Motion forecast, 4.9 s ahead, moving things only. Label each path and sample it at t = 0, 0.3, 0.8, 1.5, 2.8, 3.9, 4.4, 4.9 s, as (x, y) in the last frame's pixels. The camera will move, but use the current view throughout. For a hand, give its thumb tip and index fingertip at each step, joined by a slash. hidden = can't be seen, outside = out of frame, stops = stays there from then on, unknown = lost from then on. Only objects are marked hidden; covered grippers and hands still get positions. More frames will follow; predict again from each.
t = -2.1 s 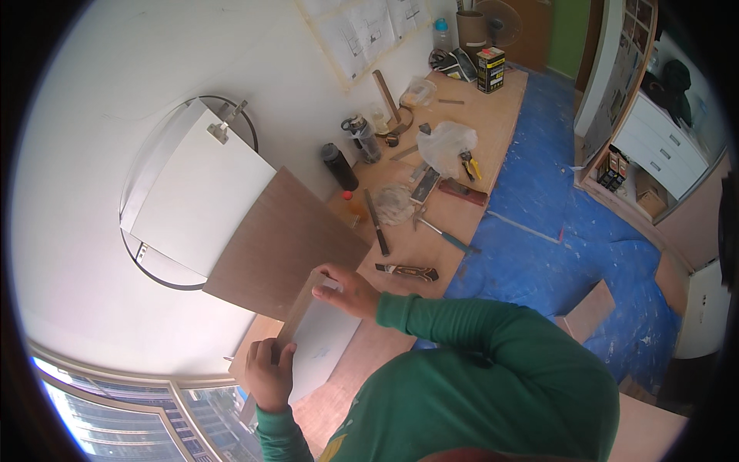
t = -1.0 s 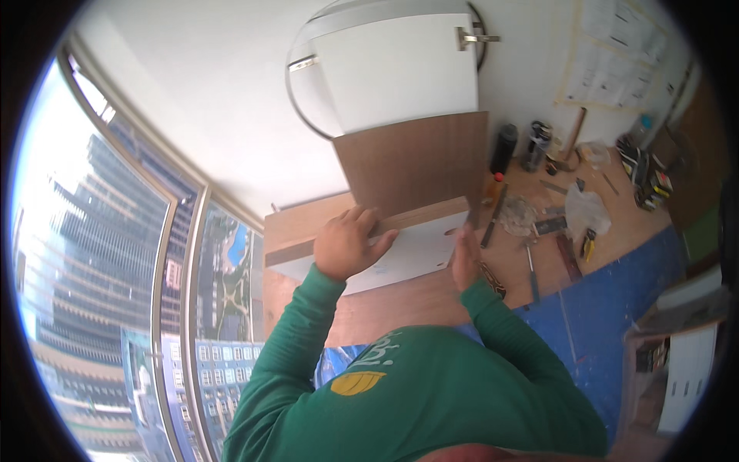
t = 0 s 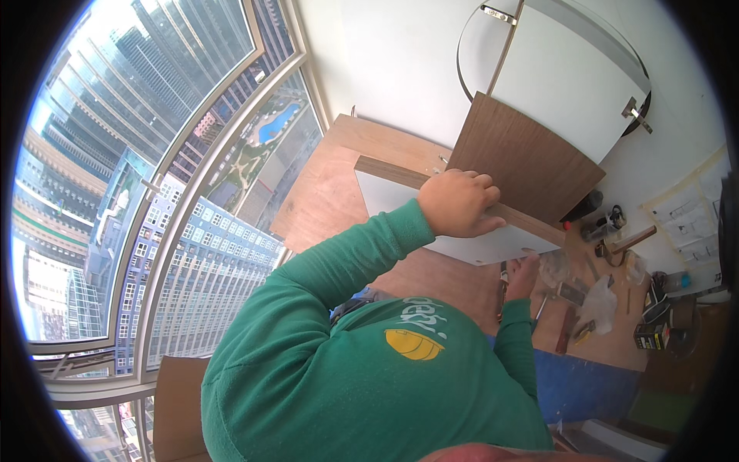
wood-grain panel with white back: (462, 229) (462, 230) (463, 230) (460, 234) (461, 231) (460, 231) (460, 230) (447, 228)
left hand: (500, 223)/(482, 203) (500, 224)/(480, 208) (499, 223)/(479, 208) (496, 235)/(479, 209) (496, 230)/(480, 204) (499, 205)/(482, 200) (479, 197)/(464, 195) (321, 149)/(329, 157)

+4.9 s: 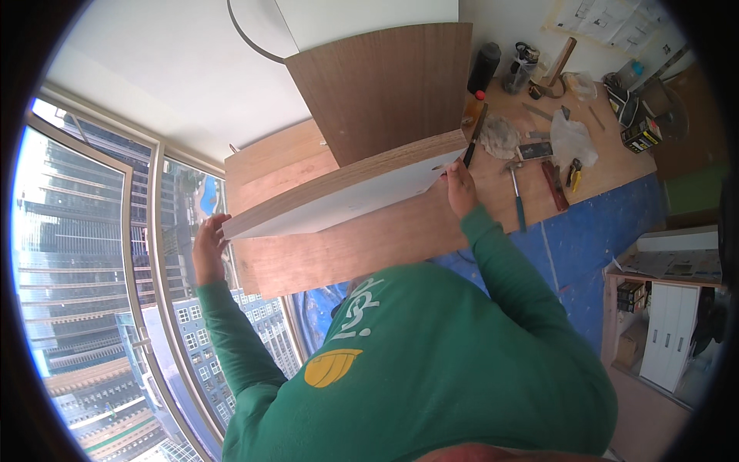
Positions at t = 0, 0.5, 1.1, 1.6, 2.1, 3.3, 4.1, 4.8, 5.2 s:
wood-grain panel with white back: (352, 192) (376, 231) (362, 257) (274, 255) (264, 198) (346, 214) (283, 242) (309, 224) (315, 218)
black and orange utility knife: (415, 221) (415, 221) (415, 221) hidden hidden hidden hidden hidden (458, 185)
left hand: (207, 220)/(219, 218) (291, 235)/(317, 235) (281, 249)/(296, 248) (175, 276)/(183, 268) (161, 296)/(167, 266) (314, 309)/(299, 288) (328, 304)/(306, 292) (297, 306)/(275, 232) (315, 260)/(297, 234)
right hand: (452, 162)/(445, 156) (474, 178)/(446, 173) (447, 208)/(425, 211) (354, 195)/(349, 200) (378, 166)/(375, 171) (389, 92)/(379, 98) (224, 133)/(228, 137) (256, 149)/(257, 149) (453, 205)/(460, 196)

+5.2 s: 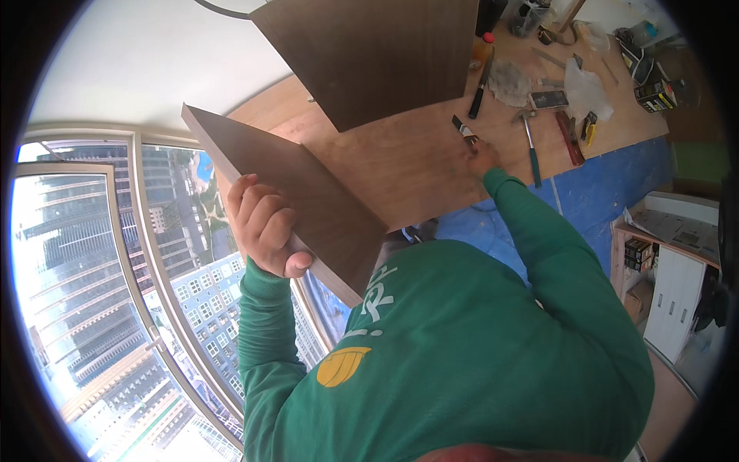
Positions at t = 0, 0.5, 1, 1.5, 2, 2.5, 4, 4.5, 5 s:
wood-grain panel with white back: (306, 202) (315, 199) (310, 193) (326, 206) (313, 172) (262, 146) (270, 131) (277, 123) (274, 126)
black and orange utility knife: (469, 136) (478, 146) (475, 151) (471, 176) (409, 158) (322, 161) (354, 171) (413, 178) (453, 178)
left hand: (311, 260)/(288, 220) (322, 199)/(296, 207) (304, 169)/(280, 172) (324, 246)/(278, 196) (327, 192)/(275, 184) (310, 163)/(276, 180) (317, 126)/(285, 154) (310, 124)/(284, 150) (309, 129)/(283, 155)
right hand: (463, 157)/(471, 146) (488, 177)/(498, 164) (487, 179)/(496, 163) (476, 190)/(479, 188) (411, 167)/(418, 171) (328, 162)/(339, 166) (357, 170)/(364, 175) (419, 175)/(422, 180) (455, 178)/(458, 183)

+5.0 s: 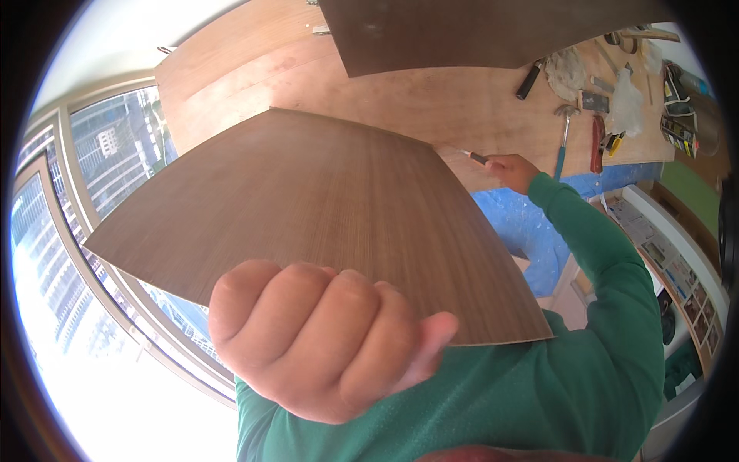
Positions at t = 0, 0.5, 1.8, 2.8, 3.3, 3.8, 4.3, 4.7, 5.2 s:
wood-grain panel with white back: (329, 202) (295, 208) (369, 240) (439, 289) (321, 273) (222, 208) (223, 205) (222, 200) (222, 189)
black and orange utility knife: (480, 159) (311, 110) (392, 133) (489, 154) (540, 128) (364, 117) (309, 112) (305, 114) (320, 118)
left hand: (469, 312)/(380, 305) (454, 311)/(380, 314) (447, 287)/(361, 298) (427, 326)/(334, 292) (310, 311)/(245, 293) (284, 281)/(275, 276) (285, 253)/(264, 232) (293, 245)/(270, 227) (300, 244)/(278, 217)
right hand: (486, 163)/(483, 164) (313, 115)/(323, 115) (398, 134)/(402, 136) (485, 159)/(483, 163) (540, 134)/(536, 136) (357, 119)/(373, 124) (306, 112)/(321, 118) (300, 113)/(312, 117) (315, 118)/(331, 123)

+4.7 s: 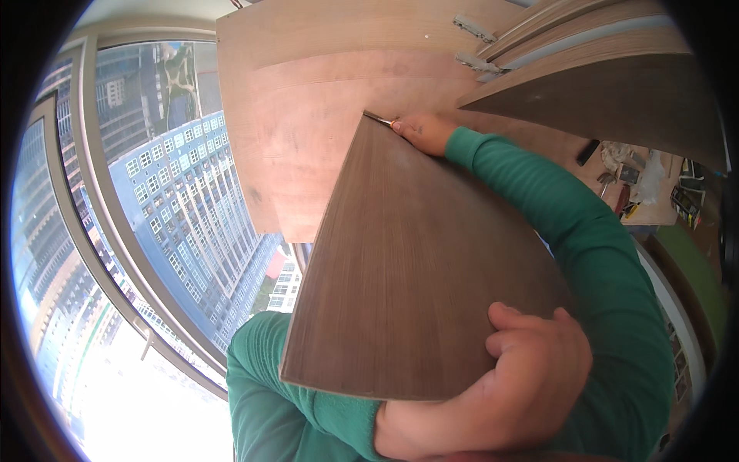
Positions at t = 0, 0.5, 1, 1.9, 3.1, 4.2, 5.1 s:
wood-grain panel with white back: (421, 248) (435, 240) (427, 248) (423, 253) stops
black and orange utility knife: (395, 126) (411, 134) (440, 149) (393, 123) (416, 139) (412, 136) (464, 165)
left hand: (533, 317)/(539, 308) (542, 317)/(549, 302) (529, 322)/(541, 310) (522, 324)/(537, 317) (517, 333)/(528, 329) (514, 327)/(522, 326) (515, 326)/(533, 319)
right hand: (395, 124)/(398, 130) (411, 135)/(417, 142) (440, 148)/(446, 160) (394, 123)/(400, 130) (416, 138)/(424, 145) (411, 135)/(423, 141) (463, 165)/(472, 175)

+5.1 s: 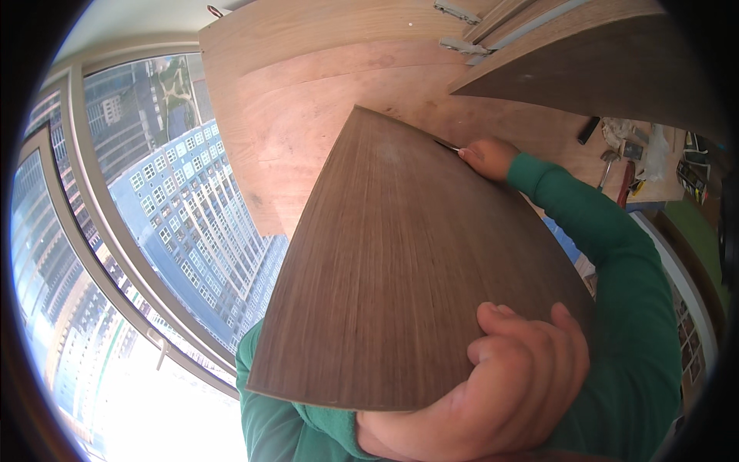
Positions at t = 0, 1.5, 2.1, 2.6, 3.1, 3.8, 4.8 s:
wood-grain panel with white back: (411, 248) (407, 254) (407, 254) (408, 250) (425, 247) (573, 319) (573, 296)
black and orange utility knife: (462, 151) (399, 121) (416, 131) (444, 142) (477, 158) (460, 147) (463, 152)
left hand: (513, 319)/(530, 313) (507, 321)/(509, 328) (505, 322)/(508, 326) (506, 315)/(510, 321) (518, 341)/(522, 325) (560, 318)/(519, 306) (546, 315)/(522, 314)
right hand: (461, 152)/(471, 161) (399, 122)/(409, 127) (415, 131)/(428, 136) (443, 144)/(455, 152) (478, 157)/(480, 167) (463, 145)/(469, 153) (466, 153)/(470, 158)

